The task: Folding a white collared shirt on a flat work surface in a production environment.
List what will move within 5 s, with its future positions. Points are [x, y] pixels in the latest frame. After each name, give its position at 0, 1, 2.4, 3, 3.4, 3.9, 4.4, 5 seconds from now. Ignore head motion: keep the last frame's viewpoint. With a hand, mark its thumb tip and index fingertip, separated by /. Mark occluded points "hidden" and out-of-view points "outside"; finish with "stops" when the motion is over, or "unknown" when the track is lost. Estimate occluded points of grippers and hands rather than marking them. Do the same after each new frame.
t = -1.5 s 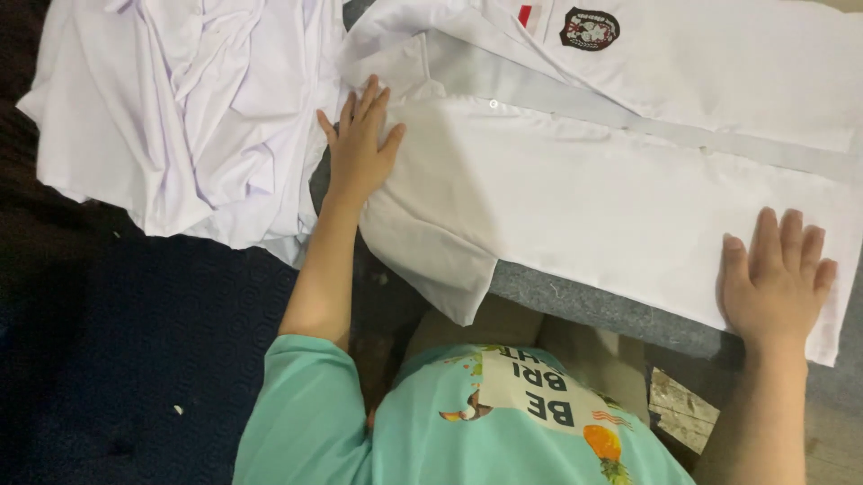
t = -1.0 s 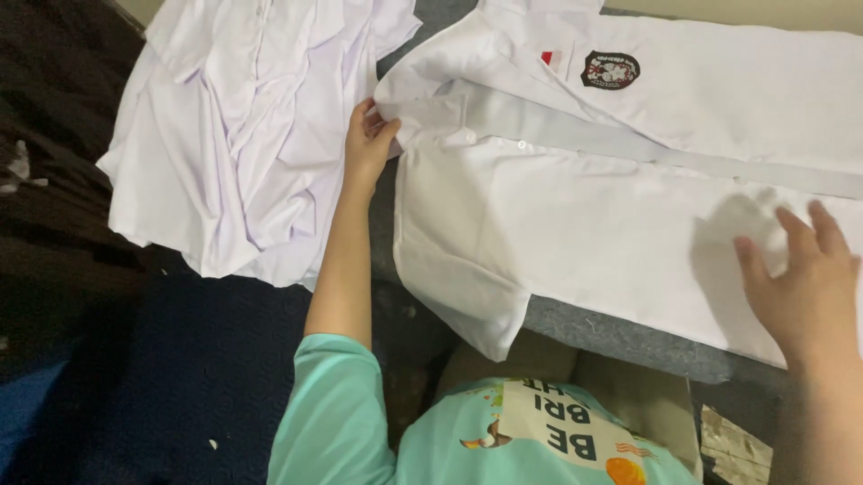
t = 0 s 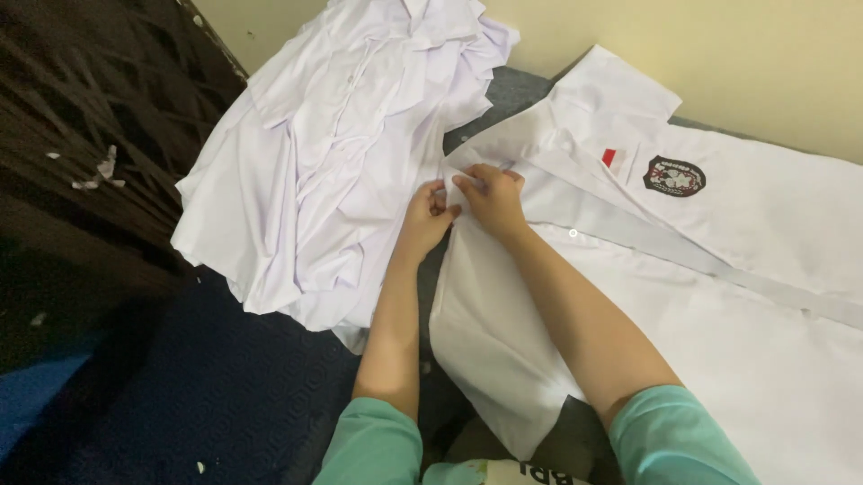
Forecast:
white collared shirt with badge: [661, 276] [654, 267] [672, 271] [684, 274] [688, 279] [682, 278] [676, 271] [674, 266]
left hand: [457, 206]/[444, 185] [440, 163]/[437, 163] [438, 166]/[440, 150] [526, 289]/[523, 252] [554, 299]/[535, 249] [564, 284]/[549, 244] [515, 259]/[498, 225] [507, 257]/[492, 228]
right hand: [455, 179]/[464, 177] [488, 179]/[490, 169] [481, 312]/[495, 265] [671, 323]/[683, 286] [778, 369]/[822, 319] [809, 384]/[837, 347] outside outside

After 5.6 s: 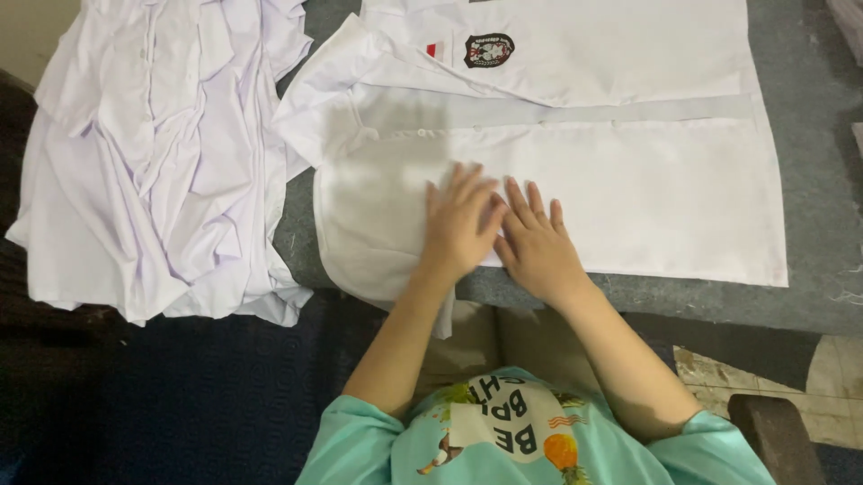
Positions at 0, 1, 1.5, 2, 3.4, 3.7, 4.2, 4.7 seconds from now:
left hand: [503, 209]/[496, 185] [336, 230]/[325, 252] [320, 227]/[321, 215] [384, 224]/[371, 203] [576, 255]/[575, 210] [496, 207]/[482, 166] [359, 114]/[353, 112] [343, 47]/[314, 61]
right hand: [494, 240]/[494, 198] [757, 219]/[793, 211] [779, 234]/[791, 256] [722, 214]/[726, 213] [582, 215]/[591, 187] [597, 190]/[609, 157] [737, 132]/[770, 116] [724, 90]/[756, 99]

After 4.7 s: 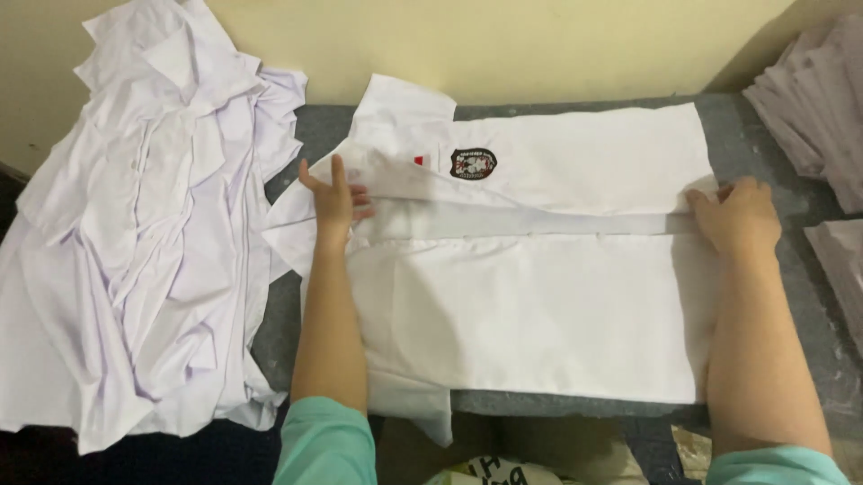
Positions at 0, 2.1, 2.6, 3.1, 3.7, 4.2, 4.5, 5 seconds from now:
white collared shirt with badge: [506, 240] [521, 239] [526, 238] [523, 239] [517, 245] [515, 243] [513, 244] [520, 247]
left hand: [335, 154]/[307, 162] [294, 169]/[283, 152] [317, 200]/[300, 181] [317, 220]/[310, 191] [301, 233]/[310, 203] [302, 231]/[306, 202] [308, 219]/[302, 205] [312, 182]/[269, 172]

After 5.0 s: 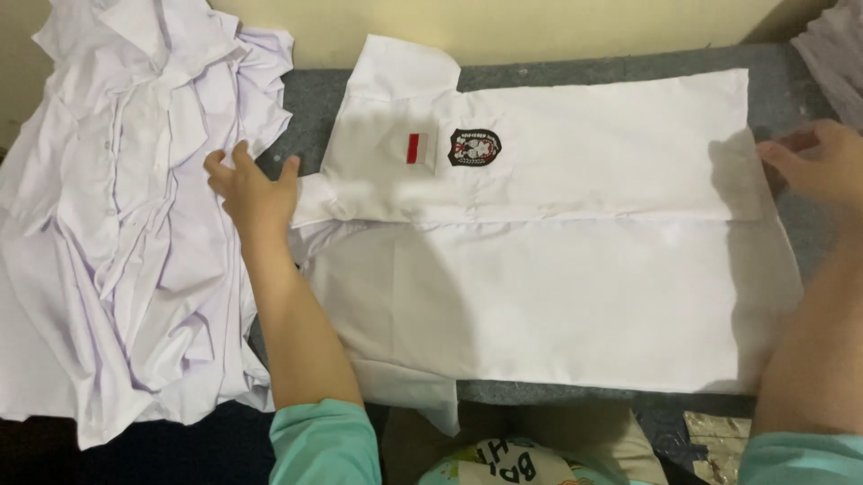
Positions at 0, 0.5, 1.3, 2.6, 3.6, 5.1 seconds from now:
white collared shirt with badge: [519, 222] [522, 225] [520, 223] [523, 221] [523, 205] [523, 205]
left hand: [293, 159]/[246, 149] [357, 75]/[332, 94] [340, 86]/[339, 95] [336, 105]/[338, 108] [517, 136]/[503, 102] [516, 136]/[503, 100]
right hand: [763, 145]/[792, 148] [724, 62]/[739, 98] [728, 69]/[755, 93] [737, 72]/[747, 68] [576, 101]/[590, 83] [795, 104]/[830, 78]

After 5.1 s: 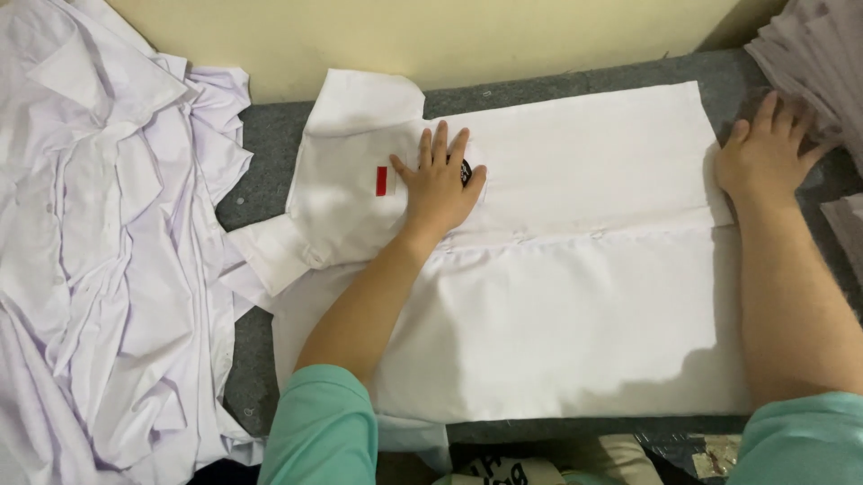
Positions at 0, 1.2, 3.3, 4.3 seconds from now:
left hand: [481, 168]/[465, 132] [465, 169]/[451, 137] [298, 195]/[293, 191] [346, 197]/[344, 189]
right hand: [748, 120]/[779, 92] [697, 133]/[706, 108] [724, 115]/[720, 108] [494, 188]/[490, 184]

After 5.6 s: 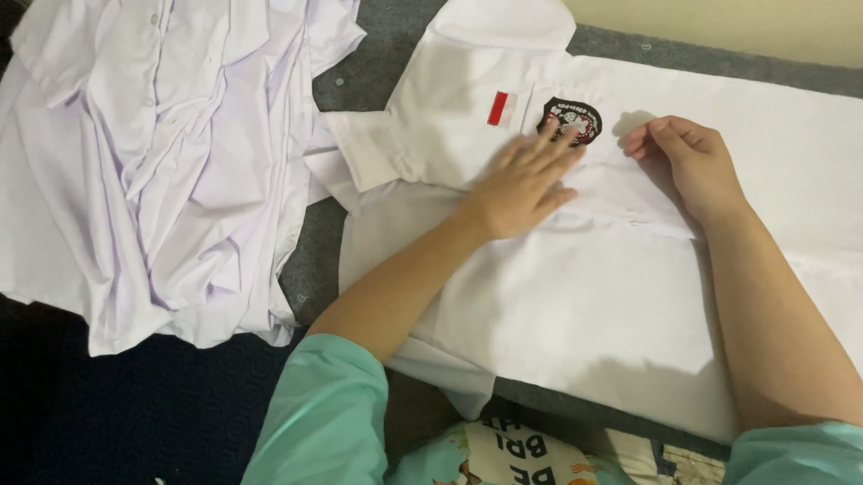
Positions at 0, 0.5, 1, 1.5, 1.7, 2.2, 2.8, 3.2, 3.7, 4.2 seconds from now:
left hand: [565, 185]/[572, 142] [399, 105]/[377, 68] [430, 121]/[445, 112] [456, 137]/[449, 135] [449, 114]/[446, 121] [343, 70]/[325, 39] [349, 108]/[321, 57] [376, 148]/[355, 97] [383, 158]/[314, 84] [497, 133]/[460, 84]
right hand: [652, 121]/[632, 145] [659, 114]/[631, 150] [658, 118]/[632, 153] [654, 120]/[630, 155] [654, 120]/[630, 153] [654, 122]/[630, 154] [634, 135]/[620, 151] [636, 135]/[620, 152] [655, 131]/[653, 134] [677, 121]/[683, 94]

